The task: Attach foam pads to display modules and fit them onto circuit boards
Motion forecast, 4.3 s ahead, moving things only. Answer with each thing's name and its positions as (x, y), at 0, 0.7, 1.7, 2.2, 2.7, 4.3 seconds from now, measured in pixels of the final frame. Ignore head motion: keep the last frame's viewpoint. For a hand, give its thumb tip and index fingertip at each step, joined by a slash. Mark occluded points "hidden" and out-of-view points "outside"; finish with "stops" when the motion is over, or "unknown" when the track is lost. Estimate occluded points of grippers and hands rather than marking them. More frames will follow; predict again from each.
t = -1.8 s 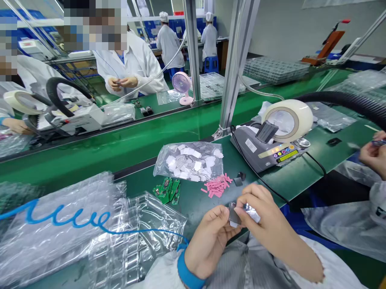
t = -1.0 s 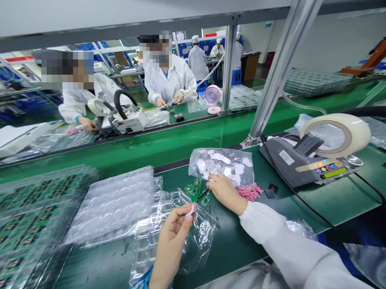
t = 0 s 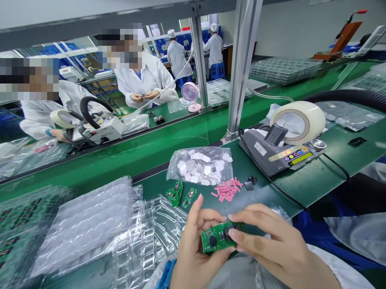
green circuit board: (219, 237) (221, 237) (217, 214) (159, 148) (151, 151) (128, 162)
clear plastic packaging sheet: (148, 241) (148, 241) (148, 241) (148, 241) (148, 241) (168, 236)
left hand: (230, 243)/(203, 198) (236, 251)/(209, 196) (222, 204)/(219, 187) (161, 143)/(157, 143) (148, 136)/(143, 135) (145, 200)/(146, 202)
right hand: (246, 240)/(230, 235) (240, 237)/(226, 239) (232, 221)/(218, 207) unknown

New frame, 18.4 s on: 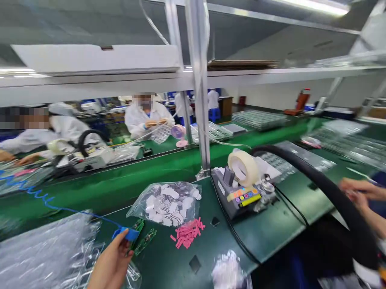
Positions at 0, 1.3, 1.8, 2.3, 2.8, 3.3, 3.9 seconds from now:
clear plastic display frame: hidden hidden hidden hidden outside (187, 281) (192, 223)

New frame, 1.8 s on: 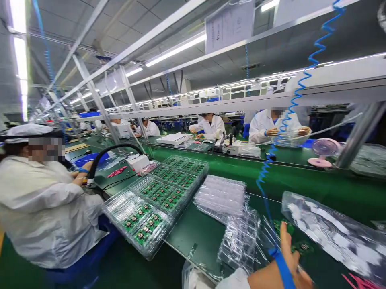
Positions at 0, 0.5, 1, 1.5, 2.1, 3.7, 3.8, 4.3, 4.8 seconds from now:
left hand: (296, 245)/(282, 222) outside unknown

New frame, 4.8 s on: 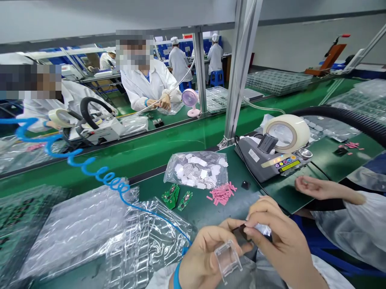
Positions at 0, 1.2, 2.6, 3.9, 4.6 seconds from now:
clear plastic display frame: (227, 260) (232, 238) (228, 251) (259, 278) (219, 251)
dark square display panel: (241, 235) (245, 228) (244, 232) (253, 240) (240, 232)
left hand: (218, 259)/(240, 251) (221, 225)/(238, 231) (212, 237)/(237, 242) outside/(272, 267) (202, 232)/(227, 243)
right hand: (247, 223)/(250, 232) (262, 233)/(264, 245) (254, 257)/(244, 220) (255, 224)/(256, 235) (255, 212)/(256, 220)

